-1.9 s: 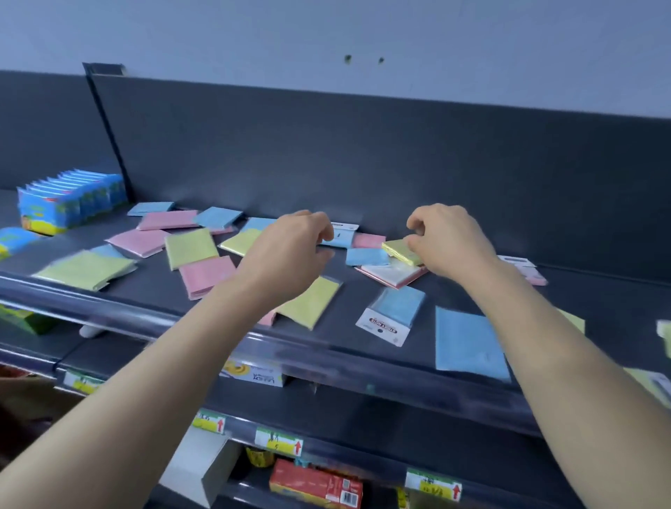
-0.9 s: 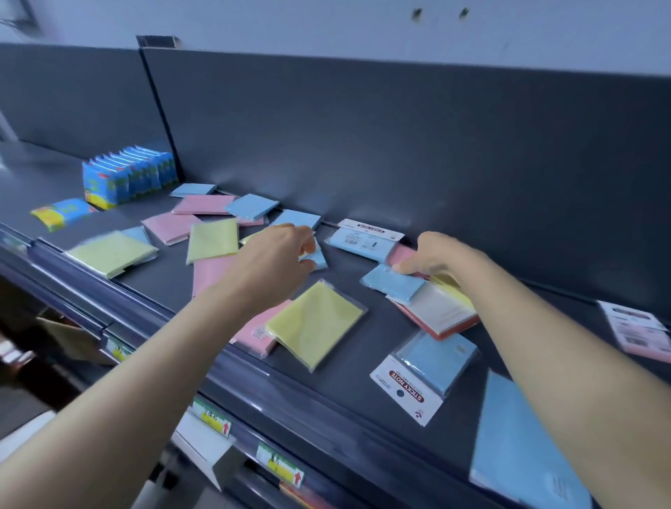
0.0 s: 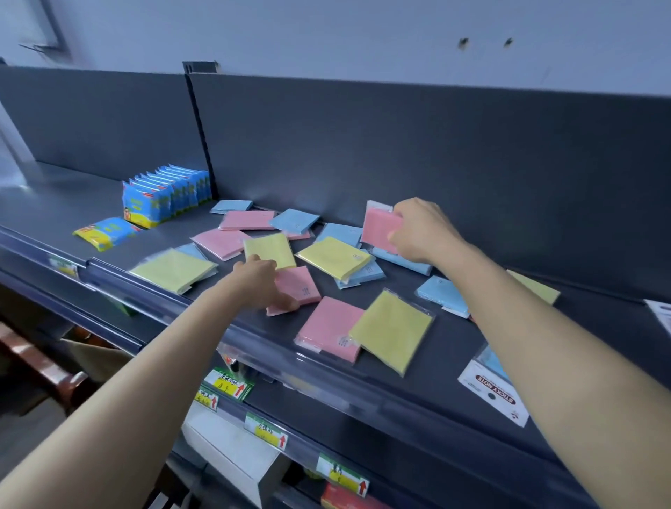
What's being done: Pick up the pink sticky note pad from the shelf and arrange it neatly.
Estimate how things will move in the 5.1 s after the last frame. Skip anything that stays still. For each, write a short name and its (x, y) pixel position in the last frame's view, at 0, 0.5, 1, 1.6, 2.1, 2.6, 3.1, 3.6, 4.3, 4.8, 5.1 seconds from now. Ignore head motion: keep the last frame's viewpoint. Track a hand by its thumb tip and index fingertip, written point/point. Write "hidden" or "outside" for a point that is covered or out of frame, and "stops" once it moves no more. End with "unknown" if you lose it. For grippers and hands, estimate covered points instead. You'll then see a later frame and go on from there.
small pink sticky note pad: (382, 228) (377, 230) (657, 383) hidden hidden hidden hidden hidden hidden hidden hidden
square pink sticky note pad: (294, 288) (288, 257) (496, 348) hidden hidden hidden hidden hidden hidden hidden hidden
left hand: (300, 306)/(272, 273) (279, 249)/(276, 237) (494, 337)/(496, 320) unknown
right hand: (402, 234)/(404, 233) (401, 234)/(396, 237) outside unknown

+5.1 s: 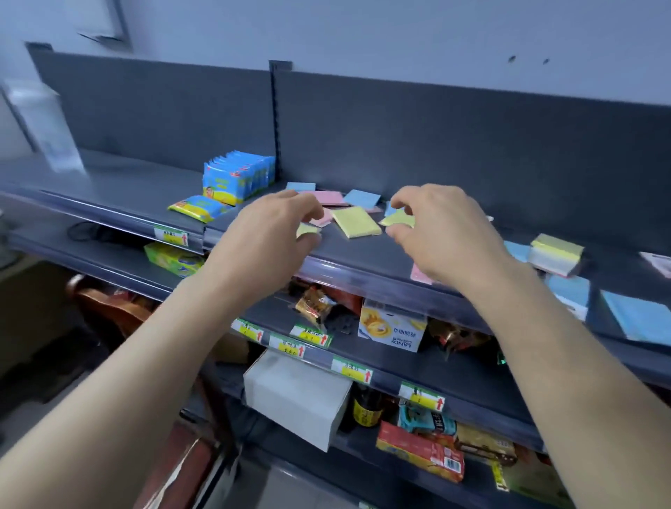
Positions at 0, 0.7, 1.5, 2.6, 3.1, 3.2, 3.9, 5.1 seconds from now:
large pink sticky note pad: (322, 218) (322, 218) (314, 215) (334, 159) (444, 183) (478, 195) hidden hidden
large pink sticky note pad: (329, 197) (329, 197) (317, 196) (363, 155) (495, 189) (533, 211) hidden hidden
left hand: (314, 228)/(319, 210) (310, 195)/(302, 189) (310, 215)/(299, 207) (323, 163)/(319, 163) (429, 180)/(425, 179) (460, 193)/(456, 192) unknown
right hand: (394, 216)/(396, 206) (373, 177)/(366, 174) (323, 206)/(323, 189) (373, 149)/(378, 149) (516, 184)/(513, 177) (559, 209)/(553, 200) unknown

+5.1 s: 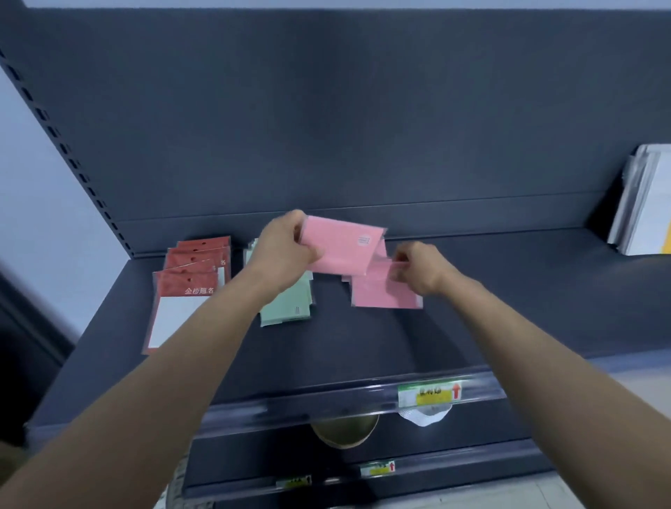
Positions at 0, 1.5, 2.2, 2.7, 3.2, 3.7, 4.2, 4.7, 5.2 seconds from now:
large pink sticky note pad: (341, 247) (384, 266) stops
left hand: (313, 252)/(313, 241) (240, 215)/(226, 197) unknown
right hand: (394, 275)/(393, 269) (269, 179)/(262, 166) unknown

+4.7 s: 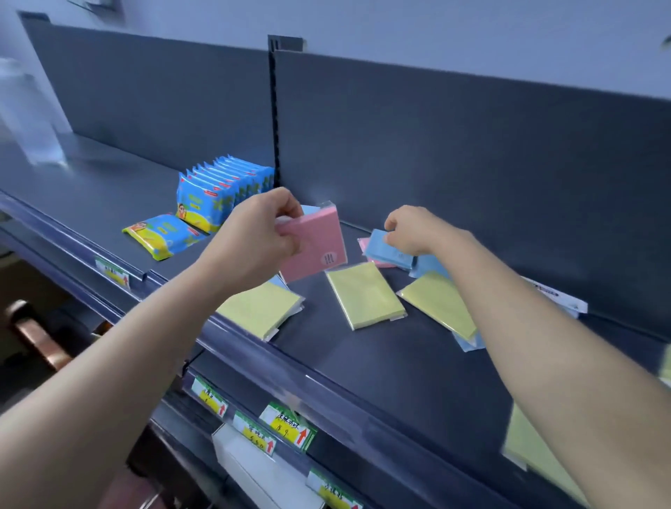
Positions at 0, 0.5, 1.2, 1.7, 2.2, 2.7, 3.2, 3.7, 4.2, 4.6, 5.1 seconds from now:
square pink sticky note pad: (312, 244) (332, 230) (333, 224) (402, 240) hidden hidden hidden hidden hidden hidden hidden
small pink sticky note pad: (367, 250) (378, 245) (375, 230) (485, 228) hidden hidden hidden hidden hidden hidden hidden
blue sticky note pad: (389, 249) (363, 274) stops
left hand: (299, 237)/(300, 220) (318, 221)/(325, 210) (319, 218)/(324, 205) (399, 241)/(387, 219) unknown
right hand: (400, 237)/(398, 242) (374, 243)/(390, 245) (388, 224)/(386, 217) (512, 228)/(502, 221) unknown

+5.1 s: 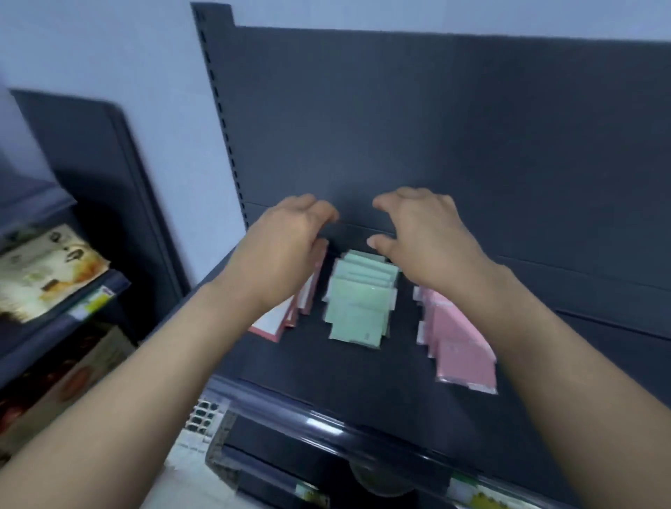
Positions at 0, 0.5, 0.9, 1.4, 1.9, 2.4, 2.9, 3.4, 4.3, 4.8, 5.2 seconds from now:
left hand: (317, 231)/(332, 210) outside outside outside outside outside unknown
right hand: (366, 232)/(373, 206) outside outside outside outside outside outside unknown

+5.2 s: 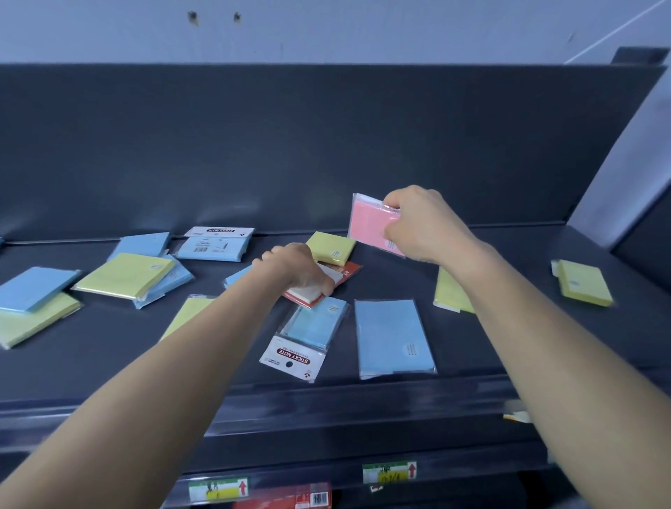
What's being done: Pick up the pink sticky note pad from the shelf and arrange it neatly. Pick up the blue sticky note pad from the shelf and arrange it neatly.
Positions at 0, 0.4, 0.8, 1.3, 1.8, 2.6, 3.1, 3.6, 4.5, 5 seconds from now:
small pink sticky note pad with white header: (375, 224) (374, 225) (361, 236) (539, 324) hidden hidden hidden hidden hidden hidden
red and white note pack: (319, 283) (314, 283) (284, 276) (425, 258) hidden hidden hidden hidden hidden hidden
left hand: (334, 296)/(304, 273) (333, 297)/(297, 268) (272, 257)/(266, 254) (404, 259)/(405, 244) unknown
right hand: (410, 230)/(409, 219) (412, 233)/(404, 229) (402, 246)/(389, 248) (596, 359)/(569, 335) unknown

